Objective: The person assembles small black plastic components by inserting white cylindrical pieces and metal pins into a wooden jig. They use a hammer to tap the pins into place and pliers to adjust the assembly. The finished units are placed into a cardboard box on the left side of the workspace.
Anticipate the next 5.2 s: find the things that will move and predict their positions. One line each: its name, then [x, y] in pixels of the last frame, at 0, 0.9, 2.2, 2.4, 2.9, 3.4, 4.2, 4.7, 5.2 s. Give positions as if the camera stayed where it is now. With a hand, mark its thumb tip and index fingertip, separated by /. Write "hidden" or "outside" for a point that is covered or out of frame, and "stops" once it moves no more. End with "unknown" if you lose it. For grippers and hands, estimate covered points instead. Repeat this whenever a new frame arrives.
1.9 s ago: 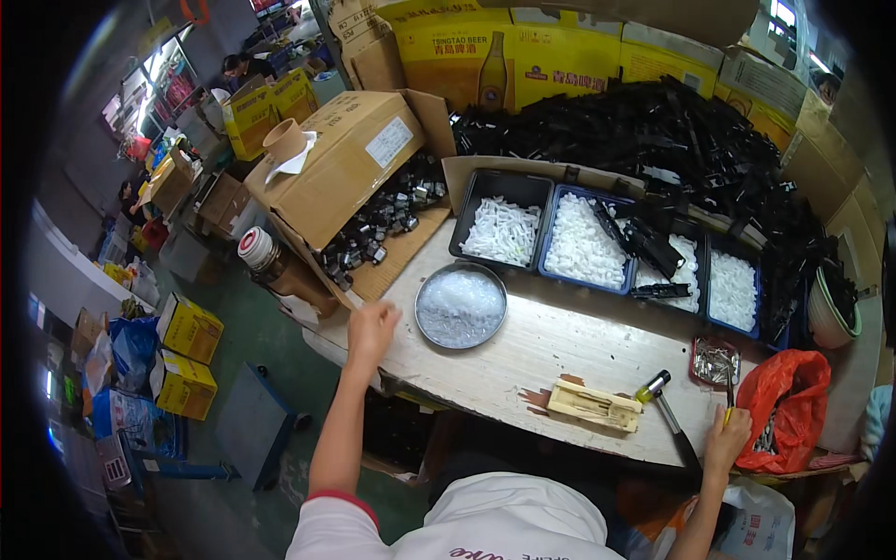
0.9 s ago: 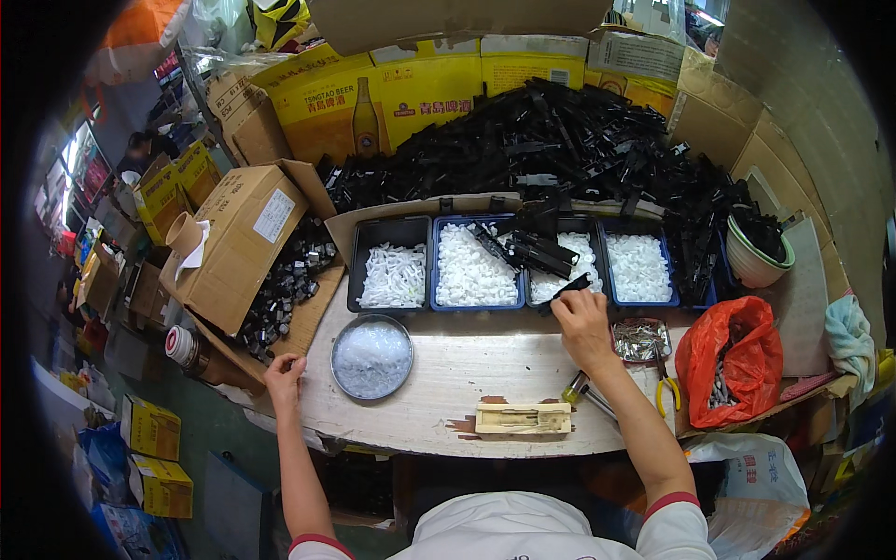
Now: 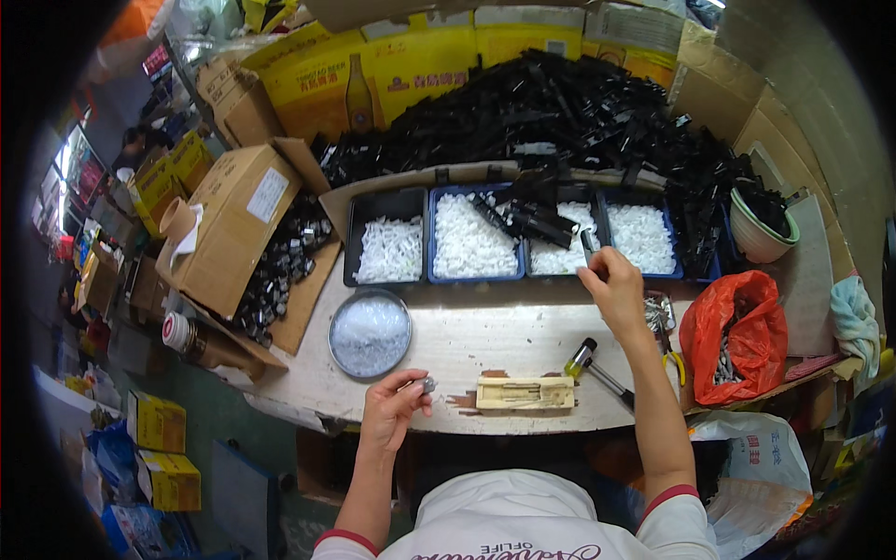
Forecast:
black plastic shell half: [591, 252] [513, 391] [535, 392] stops
small silver metal cap: [427, 385] [496, 392] stops
small white plastic cylinder: hidden hidden hidden hidden [475, 286] [515, 374] [516, 380] [513, 381] [508, 390]
left hand: [417, 386]/[422, 375] [494, 391]/[493, 386] [463, 239]/[458, 236] [455, 232]/[458, 230] [471, 292]/[472, 280] [511, 380]/[511, 365] [514, 386]/[512, 371] [507, 388]/[511, 372] [501, 384]/[503, 370]
right hand: [579, 274]/[584, 270] [515, 397]/[512, 371] [639, 309]/[641, 307] [643, 306]/[645, 305] [648, 308]/[650, 306] [531, 365]/[531, 362] [522, 375]/[525, 374] [520, 380]/[522, 376] [522, 387]/[525, 383]

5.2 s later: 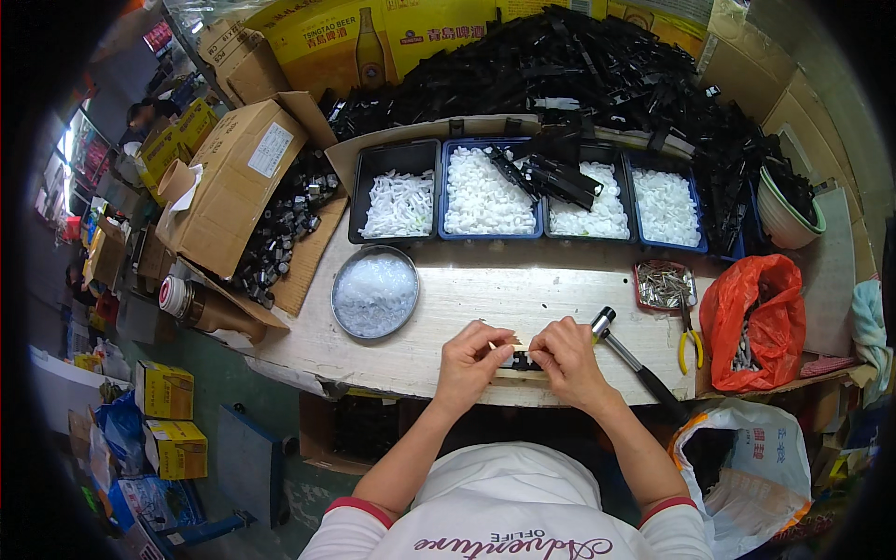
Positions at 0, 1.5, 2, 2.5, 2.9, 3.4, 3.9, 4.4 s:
small white plastic cylinder: hidden hidden [550, 340] [543, 350] [541, 350] [526, 362] hidden hidden
left hand: [512, 351]/[514, 337] [566, 211]/[566, 214] [545, 341]/[549, 333] [536, 348]/[541, 343] [529, 351]/[537, 344] [522, 376]/[527, 354] [529, 364]/[530, 351] [641, 233]/[641, 229]
right hand: [534, 356]/[538, 352] [666, 285]/[666, 281] [578, 342]/[578, 337] [567, 354]/[560, 345] [553, 357]/[554, 349] [546, 370]/[541, 363] [599, 337]/[595, 329] [654, 299]/[648, 292]

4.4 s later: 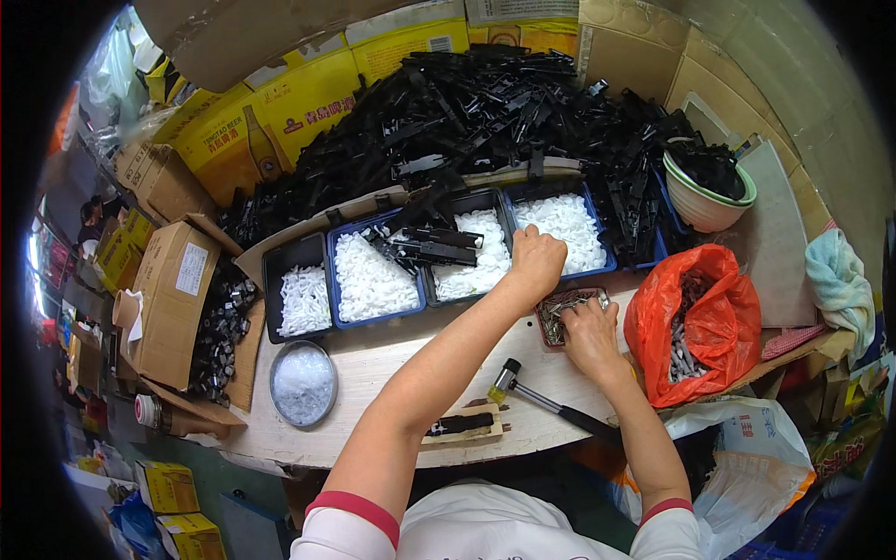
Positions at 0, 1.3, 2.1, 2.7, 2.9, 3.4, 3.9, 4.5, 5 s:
left hand: [546, 264]/[546, 259] [454, 428]/[464, 414] [447, 422]/[450, 412] [450, 431]/[447, 425] [450, 430]/[448, 424] [459, 429]/[458, 419] [363, 336]/[357, 325] [327, 285]/[321, 282] [322, 277]/[322, 271]
right hand: [574, 328]/[567, 321] [476, 411]/[469, 408] [464, 425]/[460, 418] [468, 426]/[466, 421] [469, 425]/[466, 419] [679, 320]/[683, 314] [690, 323]/[698, 307] [682, 320]/[681, 305] [702, 312]/[704, 300]

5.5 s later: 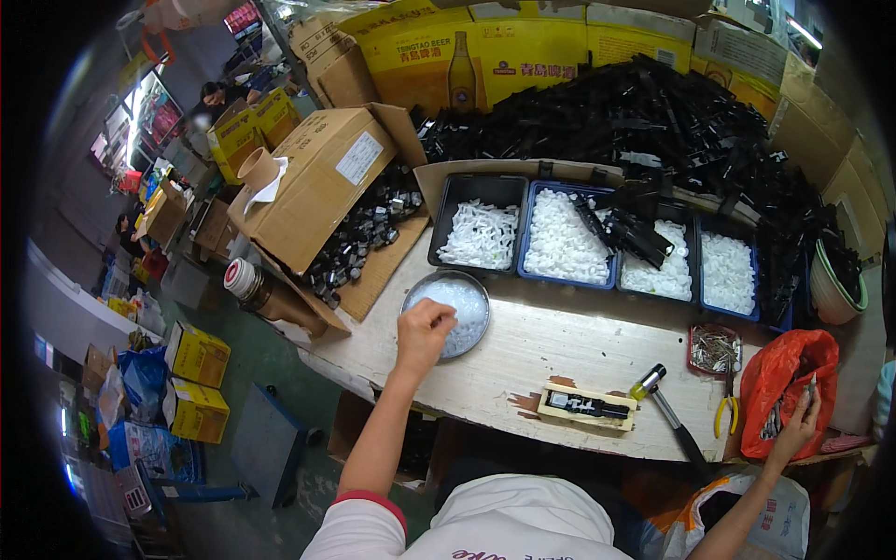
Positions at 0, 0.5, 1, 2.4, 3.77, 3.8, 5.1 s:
black plastic shell cover: [641, 241] [641, 241] hidden hidden [635, 234] [631, 228] [608, 391]
slim white plastic piece: [454, 316] [464, 326] [496, 357] [581, 402] hidden hidden hidden
slim gray metal part: [811, 391] [743, 385] [622, 395] [611, 410] stops
left hand: [453, 319]/[452, 310] [465, 325]/[466, 323] [501, 361]/[501, 351] [581, 412]/[589, 390] [578, 416]/[585, 413] [577, 416]/[584, 413] [574, 407]/[585, 385]
right hand: [804, 394]/[807, 384] [745, 389]/[748, 391] [623, 407]/[627, 394] [624, 422]/[623, 408] [634, 251]/[635, 236] [632, 250]/[631, 235] [638, 394]/[635, 395]

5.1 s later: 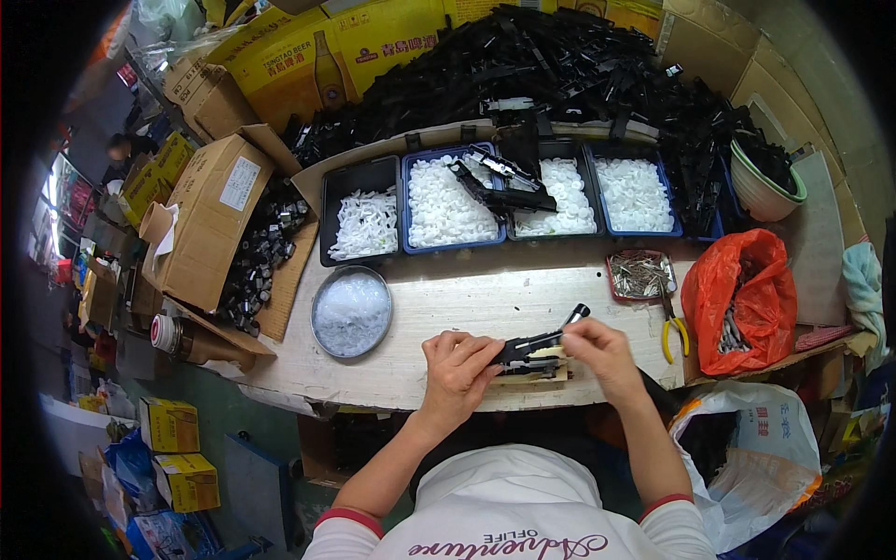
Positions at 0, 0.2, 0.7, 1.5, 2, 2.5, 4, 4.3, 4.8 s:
yellow-handled pliers: [672, 323] [672, 323] [672, 323] [672, 323] [672, 323] [672, 323] [674, 321] [558, 377] [526, 394]
hammer with yellow tip and black grip: [578, 316] [603, 350] [603, 349] [597, 389] [593, 391] [571, 375] [624, 346] stops
black plastic shell half: [531, 367] [531, 367] [531, 367] hidden hidden hidden [477, 371] [481, 368] [473, 382]
black plastic shell cover: [528, 346] [528, 361] [528, 362] [514, 365] [514, 365] [514, 365] [481, 366] [483, 364] [475, 378]
small silver metal cap: hidden hidden hidden hidden hidden hidden [486, 322] [493, 358] [486, 375]
left hand: [500, 371]/[502, 346] [500, 378]/[505, 357] [497, 380]/[507, 361] [482, 380]/[516, 368] [481, 383]/[520, 369] [480, 375]/[496, 335] [482, 343]/[485, 321] [488, 371]/[494, 353] [486, 384]/[489, 375]
right hand: [563, 341]/[562, 343] [598, 335]/[598, 339] [601, 347]/[605, 347] [583, 380]/[583, 364] [571, 383]/[575, 371] [540, 365]/[548, 358] [666, 327]/[673, 329] [557, 388]/[564, 381] [526, 410]/[540, 402]

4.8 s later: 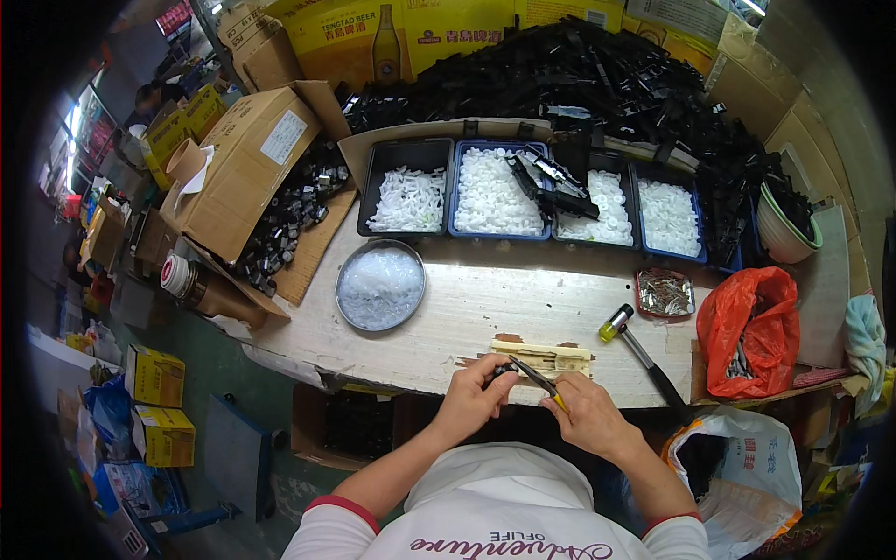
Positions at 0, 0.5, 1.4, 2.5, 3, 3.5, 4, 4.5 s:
yellow-handled pliers: [550, 389] [605, 350] [684, 345] stops
black plastic shell half: hidden hidden [559, 208] [562, 360] [525, 361] [524, 359] [524, 360] [543, 363]
small silver metal cap: hidden hidden hidden [443, 326] [417, 314] [495, 351] [505, 357] [503, 359]
left hand: [512, 375]/[514, 367] [383, 404]/[373, 381] [332, 304]/[331, 296] [448, 339]/[448, 324] [418, 319]/[423, 309] [493, 350]/[494, 347] [505, 355]/[505, 351] [493, 213]/[485, 211]
right hand: [544, 407]/[558, 400] [600, 362]/[611, 360] [580, 230]/[574, 210] [573, 375]/[569, 353] [538, 379]/[526, 358] [530, 359]/[523, 338] [539, 348]/[536, 339] [654, 294]/[655, 290]

